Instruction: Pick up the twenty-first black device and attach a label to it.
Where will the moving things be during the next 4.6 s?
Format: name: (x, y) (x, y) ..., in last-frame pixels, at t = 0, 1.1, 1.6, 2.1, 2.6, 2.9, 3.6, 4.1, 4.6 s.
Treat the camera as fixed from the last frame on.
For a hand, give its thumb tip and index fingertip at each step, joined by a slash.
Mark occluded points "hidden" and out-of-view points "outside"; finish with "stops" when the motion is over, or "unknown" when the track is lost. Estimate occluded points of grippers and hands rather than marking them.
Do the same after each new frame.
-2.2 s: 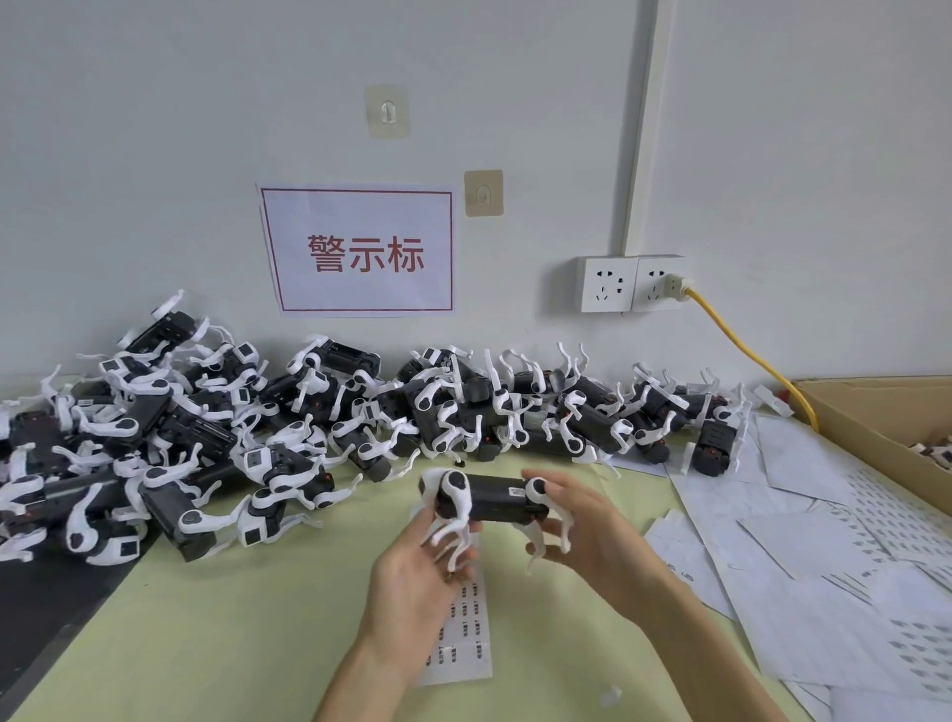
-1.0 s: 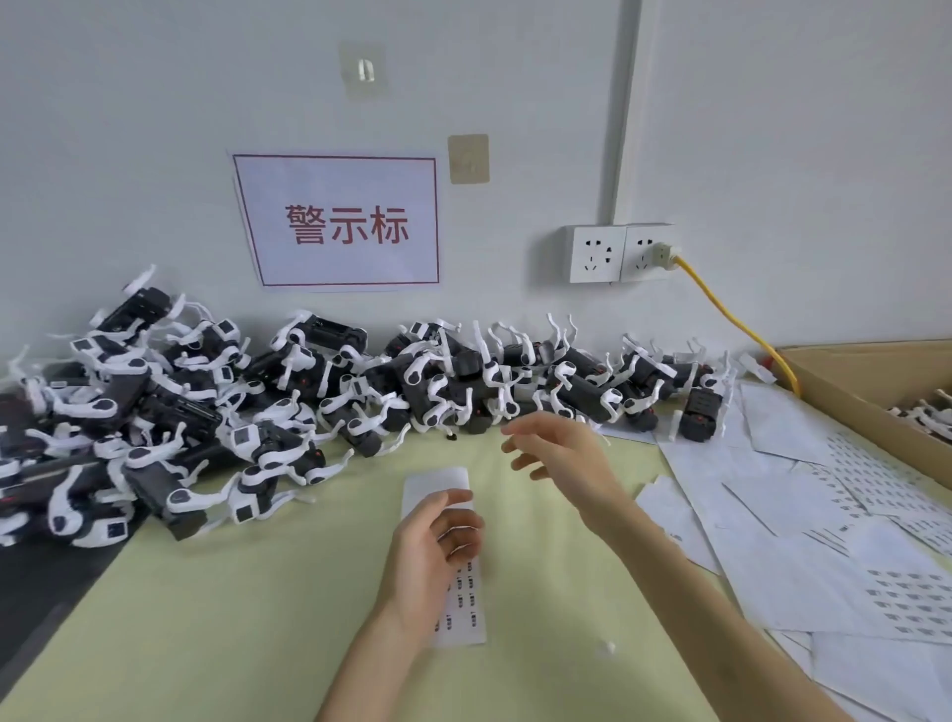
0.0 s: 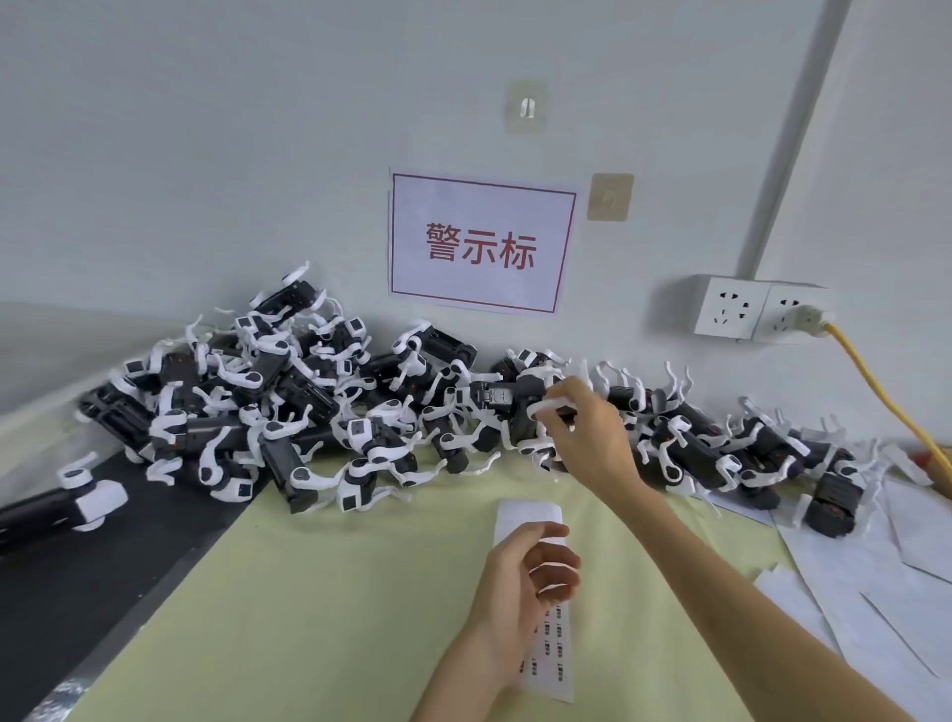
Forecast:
black device with white legs: (525, 406) (504, 486) (522, 508) (523, 506) (548, 518) (532, 514) (541, 507) (564, 536) (633, 508)
left hand: (549, 533)/(569, 541) (472, 479)/(530, 485) (503, 492)/(534, 503) (509, 494)/(540, 498) (541, 506)/(556, 491) (527, 502)/(546, 503) (506, 491)/(540, 501) (499, 492)/(547, 517) (551, 570)/(498, 531)
right hand: (543, 409)/(548, 403) (529, 553)/(535, 561) (578, 534)/(561, 492) (530, 560)/(522, 493) (538, 560)/(538, 486) (532, 557)/(521, 504) (550, 545)/(557, 495) (622, 544)/(592, 515) (606, 536)/(650, 513)

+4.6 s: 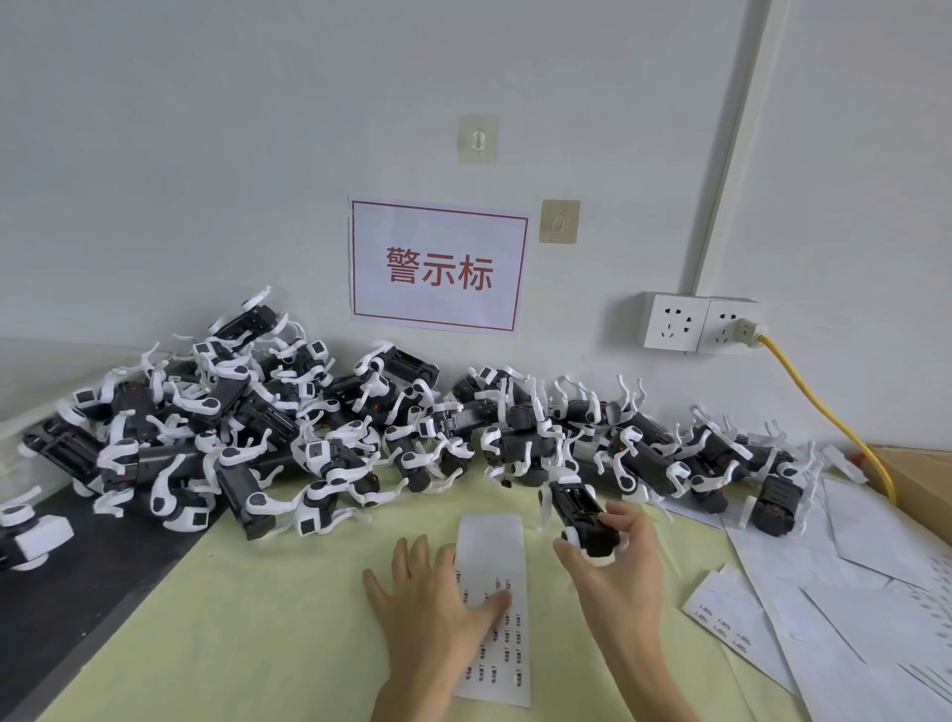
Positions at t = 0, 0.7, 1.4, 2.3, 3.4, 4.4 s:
white label sheet: (492, 607) (496, 577) (503, 592) (502, 588) (479, 548) (479, 548)
left hand: (508, 583)/(458, 547) (501, 538)/(502, 537) (497, 541)/(508, 542) (512, 562)/(503, 532) (512, 539)/(519, 519) (514, 554)/(524, 509)
right hand: (559, 546)/(598, 521) (509, 563)/(510, 533) (518, 557)/(518, 559) (526, 552)/(521, 556) (521, 549)/(521, 506) (556, 532)/(565, 532)

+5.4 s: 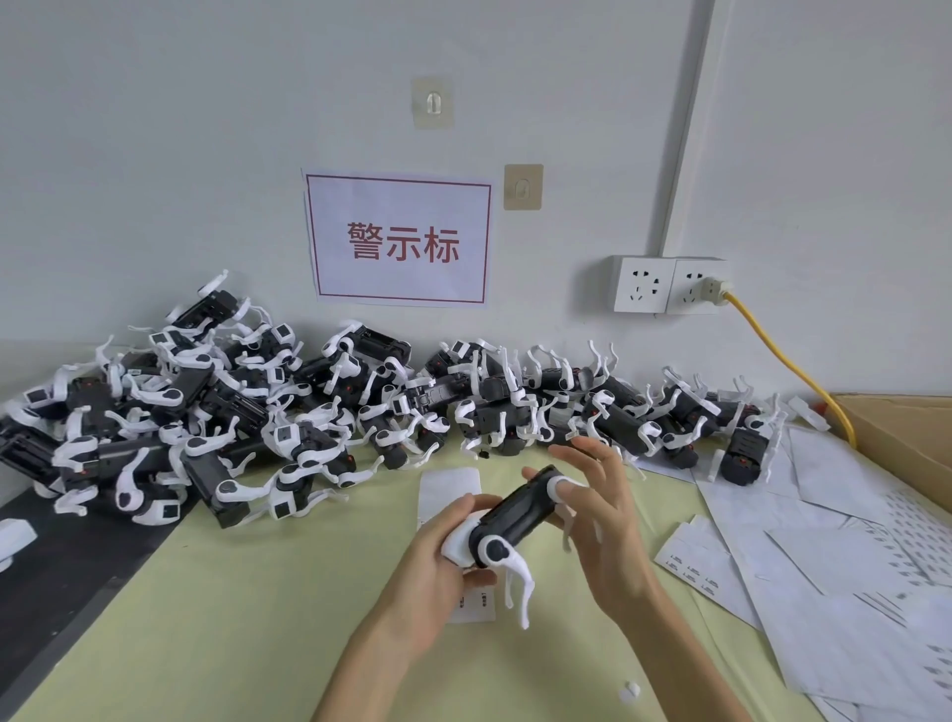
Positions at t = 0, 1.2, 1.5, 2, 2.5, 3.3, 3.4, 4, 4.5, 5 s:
black device with white legs: (510, 517) (488, 519) (491, 522) (492, 524) (493, 526) (505, 523) (506, 520) (506, 522) (509, 523) (488, 515)
left hand: (477, 500)/(506, 507) (498, 532)/(501, 499) (503, 540)/(502, 499) (504, 541)/(501, 498) (504, 547)/(499, 505) (512, 532)/(522, 498) (512, 532)/(519, 493) (516, 525)/(535, 499) (521, 518)/(538, 508) (495, 520)/(509, 536)
right hand: (556, 494)/(563, 444) (510, 499)/(510, 514) (514, 497)/(511, 512) (513, 499)/(513, 513) (513, 501)/(522, 522) (522, 502)/(530, 522) (524, 502)/(524, 516) (523, 506)/(531, 525) (532, 488)/(544, 524) (568, 470)/(553, 461)

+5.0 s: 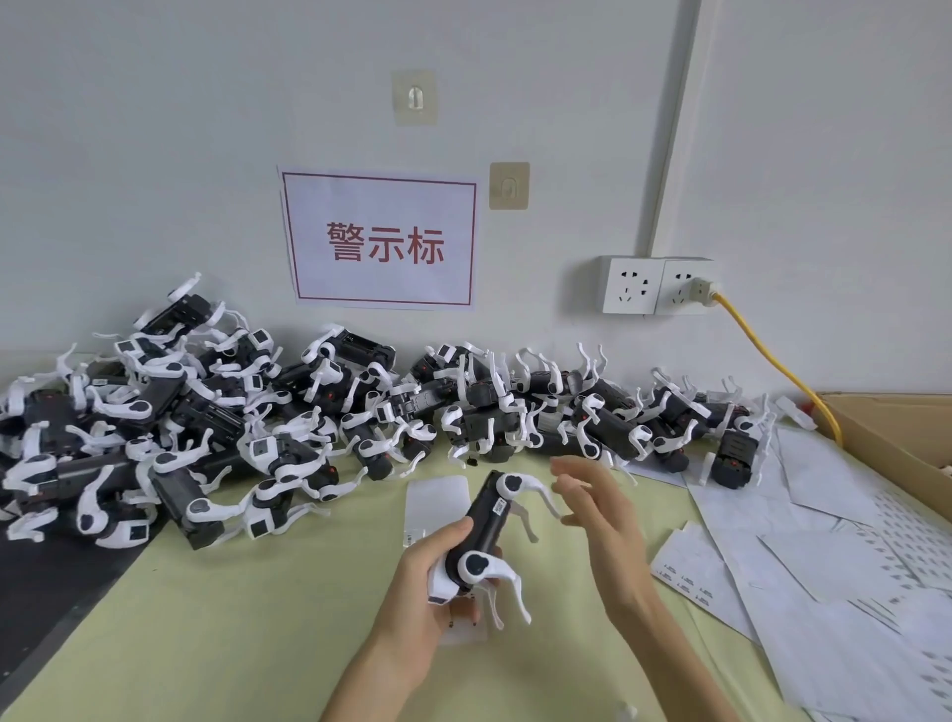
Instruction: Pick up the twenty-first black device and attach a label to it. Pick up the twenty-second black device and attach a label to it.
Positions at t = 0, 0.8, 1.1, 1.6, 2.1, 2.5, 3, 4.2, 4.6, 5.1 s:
black device with white legs: (478, 533) (518, 507) (931, 371) hidden hidden hidden hidden hidden hidden hidden
black device with white legs: (489, 424) (489, 424) (489, 424) (489, 424) (489, 424) (463, 418) (479, 448) (454, 498) (358, 506) (351, 521)
black device with white legs: hidden hidden hidden hidden hidden hidden (486, 405) (483, 476) (490, 507) (490, 507)
white label sheet: (436, 521) (436, 521) (436, 521) (436, 521) (436, 521) (436, 521) (436, 521) (436, 521) (436, 521) (442, 613)
small label sticker: (498, 508) (542, 495) hidden hidden hidden hidden hidden hidden hidden hidden
left hand: (485, 538)/(499, 553) (412, 521)/(437, 533) (410, 518)/(433, 528) (440, 530)/(456, 535) (444, 533)/(457, 540) (443, 541)/(456, 544) (440, 537)/(459, 543) (441, 489)/(476, 492) (329, 488)/(393, 475) (315, 487)/(375, 511)
right hand: (560, 483)/(544, 472) (563, 490)/(544, 510) (805, 471)/(743, 451) (557, 519)/(541, 514) (437, 463)/(455, 386) (450, 460)/(465, 397) (471, 463)/(471, 430) (499, 512)/(502, 501) (469, 573)/(461, 520) (451, 605)/(457, 533)

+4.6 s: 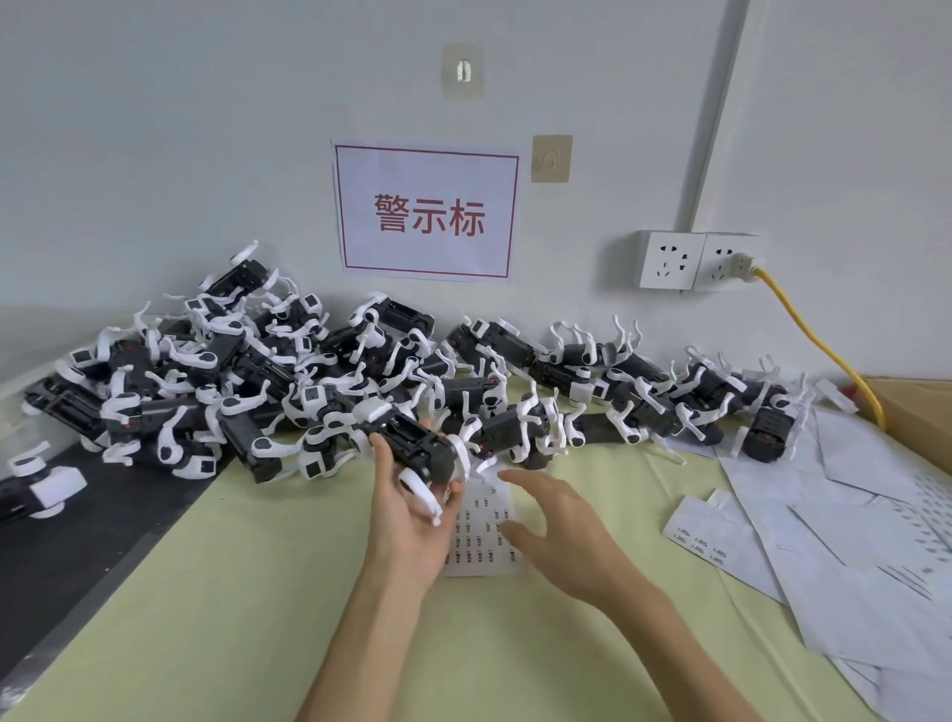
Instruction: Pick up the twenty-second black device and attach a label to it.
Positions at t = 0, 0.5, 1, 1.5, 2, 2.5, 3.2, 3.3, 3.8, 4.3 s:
black device with white legs: (409, 442) (402, 454) (413, 457) (478, 469) (483, 468) (489, 471) (502, 479) (500, 481) (457, 458) (438, 442)
white label sheet: (479, 524) (479, 551) (498, 544) (546, 474) (549, 491) (547, 520) (564, 510) (559, 513) (537, 498) (526, 505)
small label sticker: hidden hidden hidden hidden hidden hidden (577, 437) (568, 438) (560, 444) (558, 447)
left hand: (381, 429)/(437, 422) (367, 429)/(422, 452) (395, 425)/(430, 505) (487, 441)/(522, 451) (495, 443)/(527, 456) (507, 454)/(534, 462) (519, 462)/(542, 469) (516, 459)/(535, 465) (479, 435)/(487, 432) (439, 425)/(486, 434)
right hand: (504, 517)/(498, 471) (487, 545)/(493, 484) (509, 517)/(500, 505) (538, 459)/(560, 424) (538, 476)/(530, 453) (533, 472)/(536, 480) (579, 441)/(574, 443) (570, 448)/(566, 433) (559, 457)/(559, 437) (558, 459)/(559, 455)

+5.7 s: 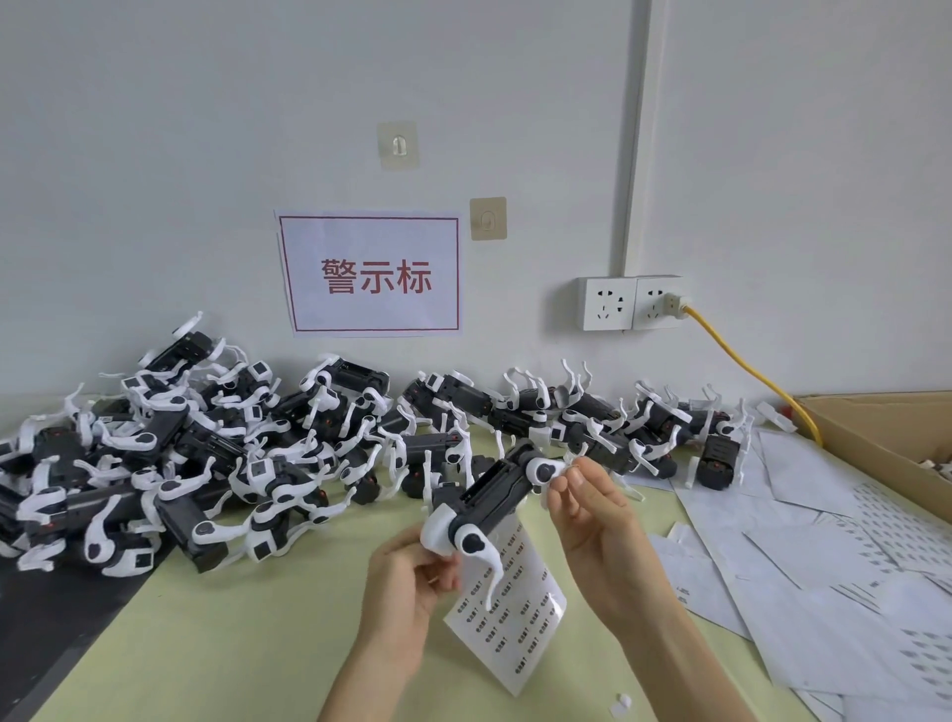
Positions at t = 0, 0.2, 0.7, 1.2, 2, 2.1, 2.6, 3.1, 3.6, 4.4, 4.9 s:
black device with white legs: (491, 499) (507, 559) (490, 542) (452, 519) (465, 524) (464, 525) (478, 531) (478, 531) (477, 534) (483, 537) (495, 566)
small label sticker: hidden hidden hidden (525, 490) (507, 503) (503, 508) (498, 512) (497, 516) (496, 519) (493, 515) hidden
left hand: (448, 566)/(455, 559) (441, 505)/(467, 501) (495, 535)/(492, 503) (455, 518)/(439, 493) (469, 519)/(451, 494) (469, 519)/(450, 492) (490, 534)/(461, 489) (496, 537)/(463, 489) (498, 541)/(460, 488) (493, 536)/(472, 494) (502, 544)/(491, 503)
right hand: (565, 476)/(570, 465) (536, 491)/(534, 478) (527, 492)/(524, 483) (526, 497)/(525, 484) (505, 510)/(505, 481) (501, 515)/(517, 462) (502, 512)/(521, 457) (498, 515)/(519, 476) (499, 518)/(520, 480) (508, 507)/(521, 472) (524, 494)/(523, 497)

